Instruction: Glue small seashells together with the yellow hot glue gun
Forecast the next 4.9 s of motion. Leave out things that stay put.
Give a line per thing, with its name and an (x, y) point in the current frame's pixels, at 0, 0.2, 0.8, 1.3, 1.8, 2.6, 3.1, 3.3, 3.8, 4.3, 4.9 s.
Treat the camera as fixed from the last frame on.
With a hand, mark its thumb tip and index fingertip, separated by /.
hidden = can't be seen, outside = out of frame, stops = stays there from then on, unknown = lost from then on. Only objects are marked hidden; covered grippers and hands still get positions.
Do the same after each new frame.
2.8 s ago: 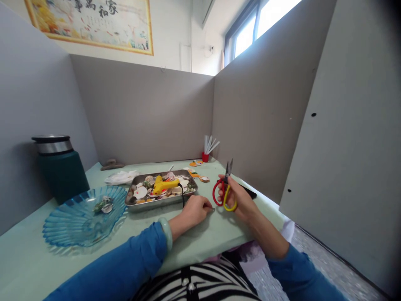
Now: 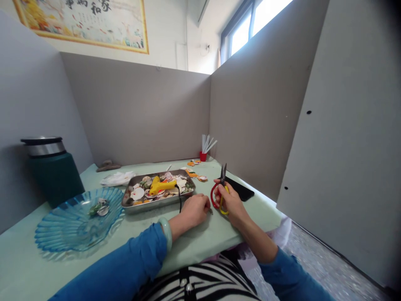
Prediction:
red and yellow scissors: (221, 190) (220, 191) (218, 189) (218, 188) (223, 187) (217, 187) (210, 189) (216, 181) (212, 184) stops
small seashell piece: (211, 212) (208, 211) (209, 197) (209, 196) (210, 210) (209, 209) (206, 208) (208, 208) (207, 209) (206, 208) hidden
left hand: (204, 209)/(209, 209) (204, 210)/(208, 211) (213, 199)/(210, 196) (212, 198)/(210, 197) (208, 209)/(209, 209) (206, 208)/(207, 208) (205, 207)/(206, 208) (205, 207)/(206, 207) stops
right hand: (218, 185)/(216, 182) (217, 187)/(214, 183) (210, 195)/(211, 184) (209, 192)/(211, 182) (219, 184)/(216, 180) (214, 185)/(211, 181) (209, 185)/(206, 182) stops

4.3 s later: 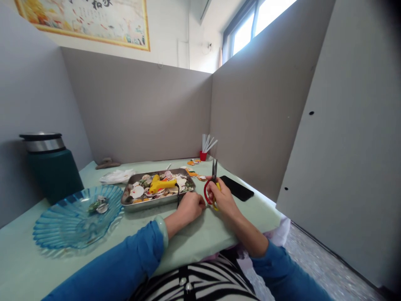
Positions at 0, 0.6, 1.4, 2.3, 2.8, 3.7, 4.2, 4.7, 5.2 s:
red and yellow scissors: (214, 184) (212, 185) (210, 182) (214, 186) (212, 187) (216, 189) (216, 183) (211, 172) (199, 167)
small seashell piece: (206, 207) hidden hidden hidden hidden hidden hidden (209, 210) (194, 192)
left hand: (203, 206)/(205, 207) (202, 204)/(204, 205) (201, 202)/(204, 205) (204, 205)/(204, 206) (204, 206)/(203, 208) (205, 206)/(205, 207) (205, 205)/(204, 206) (202, 209)/(204, 211) (190, 193)/(189, 197)
right hand: (210, 182)/(207, 178) (209, 181)/(207, 179) (207, 180)/(205, 177) (210, 184)/(208, 181) (209, 186)/(206, 182) (213, 186)/(211, 182) (211, 183)/(209, 178) (206, 176)/(206, 171) (199, 169)/(200, 167)

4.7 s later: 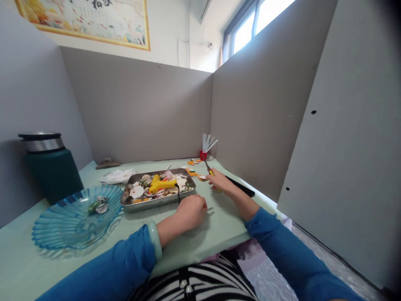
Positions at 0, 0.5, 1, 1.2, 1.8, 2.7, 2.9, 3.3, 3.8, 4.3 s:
red and yellow scissors: (211, 172) (199, 166) (195, 173) stops
yellow hot glue gun: (161, 184) (161, 184) (161, 184) (161, 184) (161, 184) (179, 154) (179, 159) (172, 168) (171, 171) (171, 165)
small seashell piece: (209, 210) (193, 192) (176, 177) (175, 177) (174, 176) (156, 167) (157, 169) (158, 166) stops
left hand: (202, 209)/(204, 211) (189, 193)/(189, 197) (178, 180)/(175, 184) (177, 178)/(174, 183) (174, 176)/(172, 179) (156, 167)/(154, 167) (157, 169)/(156, 168) (158, 168)/(157, 168) (159, 167)/(158, 168) (160, 166)/(156, 163)
right hand: (206, 175)/(206, 171) (199, 169)/(200, 167) (179, 177)/(175, 176) (180, 178)/(175, 178) (178, 177)/(176, 176) (181, 162)/(180, 162) (179, 170)/(176, 168) (175, 177)/(175, 178) (173, 180)/(175, 178) (176, 175)/(177, 179)

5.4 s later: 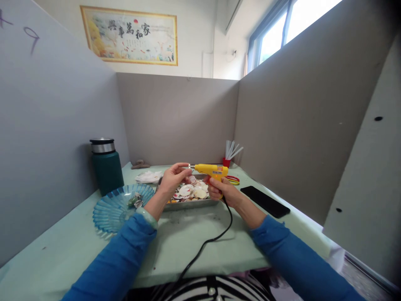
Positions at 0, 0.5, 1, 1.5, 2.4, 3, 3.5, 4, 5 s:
yellow hot glue gun: (212, 171) (212, 170) (211, 170) (206, 184) (205, 187) (204, 190) stops
small seashell piece: (189, 166) (190, 166) (189, 166) (182, 168) (170, 159) (193, 171) (192, 171) hidden hidden
left hand: (192, 169)/(189, 166) (191, 169)/(189, 166) (190, 168)/(188, 166) (184, 167)/(181, 172) (172, 158)/(172, 163) (195, 176)/(193, 170) stops
right hand: (211, 180)/(206, 182) (209, 180)/(205, 181) (208, 179)/(204, 181) (206, 190)/(209, 185) (176, 186)/(173, 187) (198, 177)/(197, 167) (196, 180)/(196, 171) stops

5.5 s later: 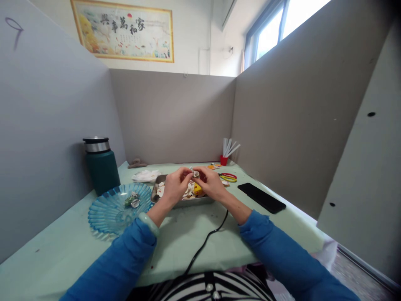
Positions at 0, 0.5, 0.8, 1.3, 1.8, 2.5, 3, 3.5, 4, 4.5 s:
yellow hot glue gun: (198, 189) (198, 189) (198, 189) (198, 189) (198, 189) (202, 159) (203, 168) (208, 163) (203, 172) (203, 172)
greenish glued seashell cluster: (195, 173) (195, 173) (194, 173) (191, 173) (190, 171) (178, 165) stops
left hand: (192, 174)/(191, 175) (191, 173)/(191, 174) (192, 173)/(190, 173) (191, 170)/(193, 177) (187, 172)/(190, 171) (176, 168)/(177, 165) (177, 168)/(178, 163) stops
right hand: (193, 178)/(192, 171) (192, 178)/(192, 172) (193, 178)/(191, 174) (195, 176)/(191, 173) (200, 174)/(198, 173) (208, 172)/(208, 164) (209, 179)/(208, 170) (206, 171)/(203, 169) (198, 180)/(199, 180) (198, 180)/(199, 180)

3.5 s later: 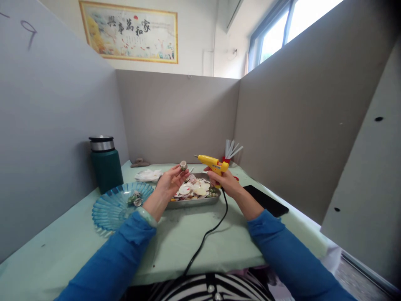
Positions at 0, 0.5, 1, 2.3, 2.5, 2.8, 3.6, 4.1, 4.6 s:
yellow hot glue gun: (213, 164) (207, 172) (207, 172) (204, 176) (204, 177) (203, 177) stops
left hand: (182, 168)/(182, 163) (183, 169)/(182, 162) (183, 169)/(182, 162) (186, 171)/(184, 165) stops
right hand: (209, 172)/(205, 170) (200, 181)/(201, 180) (200, 181)/(201, 180) (201, 183)/(204, 184) (201, 183)/(204, 184) (200, 183)/(203, 183) stops

